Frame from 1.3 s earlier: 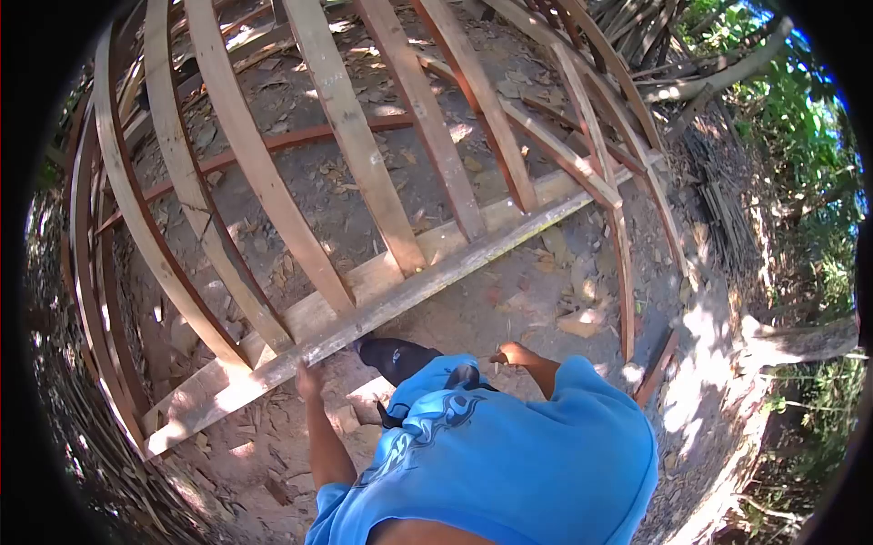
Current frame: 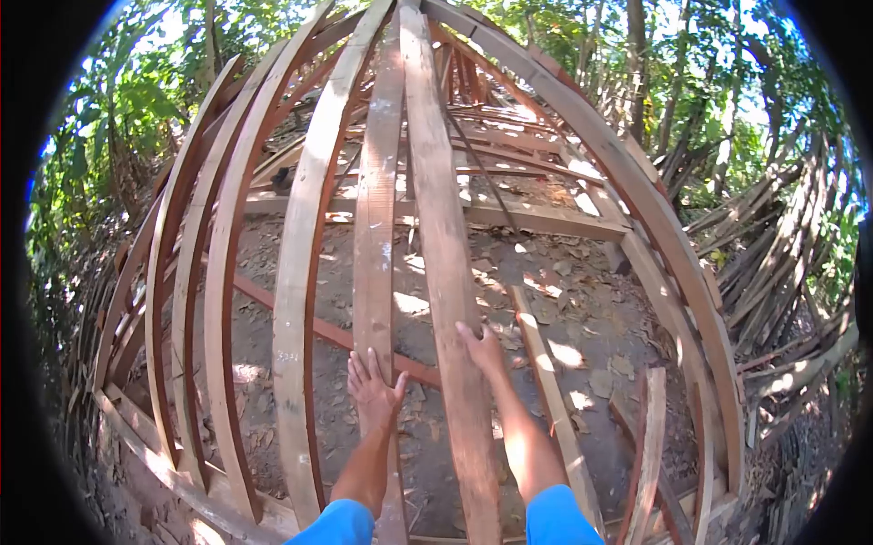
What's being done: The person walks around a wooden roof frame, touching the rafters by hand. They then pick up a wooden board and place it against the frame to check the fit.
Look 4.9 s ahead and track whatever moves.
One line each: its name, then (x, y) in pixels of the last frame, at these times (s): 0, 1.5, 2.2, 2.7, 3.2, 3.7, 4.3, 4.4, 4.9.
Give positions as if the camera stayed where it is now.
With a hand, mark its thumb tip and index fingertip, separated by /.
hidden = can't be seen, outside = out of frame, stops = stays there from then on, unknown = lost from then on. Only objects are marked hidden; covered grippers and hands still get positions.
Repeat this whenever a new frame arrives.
reddish-brown wooden board: (445, 252) (589, 256) (594, 246) (576, 221) stops
paint-speckled wooden board: (375, 245) (375, 245) (375, 245) (375, 245) (365, 237) (371, 228) (433, 225) stops
right hand: (463, 327)/(482, 324) (593, 298)/(588, 316) (597, 299)/(601, 313) (424, 301)/(452, 285) (363, 247)/(377, 268) (372, 248)/(390, 271) (443, 250)/(459, 263) (449, 251)/(466, 265) (455, 252)/(473, 268)

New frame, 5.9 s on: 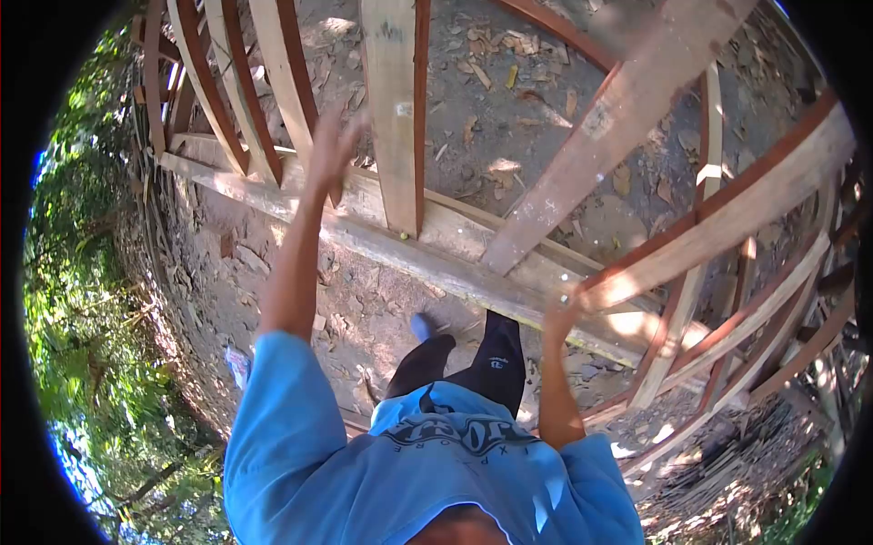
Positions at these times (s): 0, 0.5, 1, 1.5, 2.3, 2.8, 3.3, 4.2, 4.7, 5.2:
pale wide wooden board: (393, 82) (393, 82) (393, 82) (393, 82) (393, 64) (396, 59) (397, 63) (383, 71) (374, 76) (368, 102)
left hand: (364, 128)/(343, 107) (332, 322)/(333, 313) (297, 289)/(302, 285) (324, 306)/(327, 305) (375, 83)/(388, 84) (374, 82)/(389, 86) (375, 69)/(384, 88) (366, 69)/(381, 80) (359, 76)/(374, 83) (349, 119)/(364, 114)
right hand: (560, 292)/(580, 293) (505, 331)/(506, 334) (374, 304)/(381, 300) (397, 240)/(402, 235) (401, 154)/(416, 151) (401, 156)/(417, 150) (402, 146)/(420, 142) (393, 146)/(413, 145) (385, 156)/(405, 153) (379, 188)/(396, 182)

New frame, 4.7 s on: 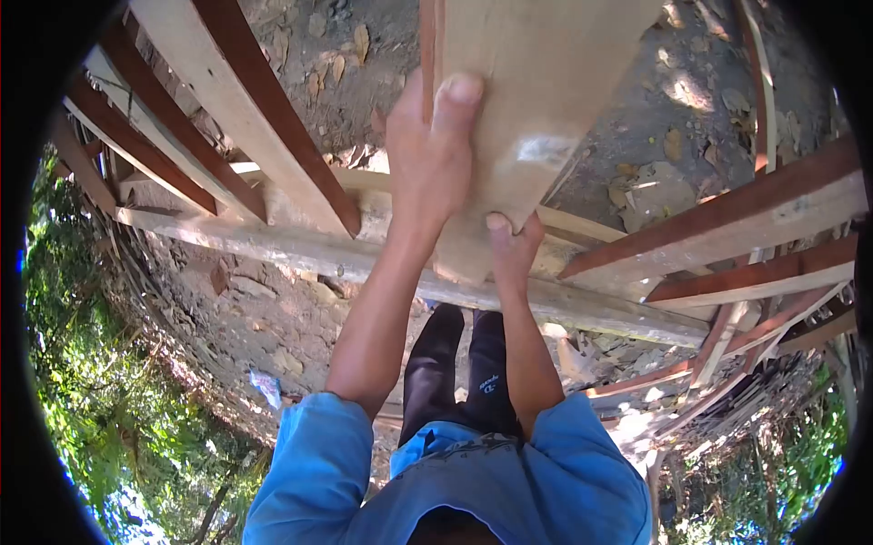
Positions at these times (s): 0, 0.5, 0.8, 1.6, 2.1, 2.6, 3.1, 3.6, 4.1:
pale wide wooden board: (525, 89) (447, 406) (467, 283) (423, 388) (423, 391) (423, 387) (426, 372) (430, 356) (432, 353)
left hand: (472, 81)/(458, 80) (446, 197)/(440, 148) (442, 271)/(428, 227) (453, 309)/(444, 277) stops
right hand: (481, 216)/(503, 198) (465, 258)/(486, 238) (462, 300)/(481, 271) (461, 313)/(470, 288) stops

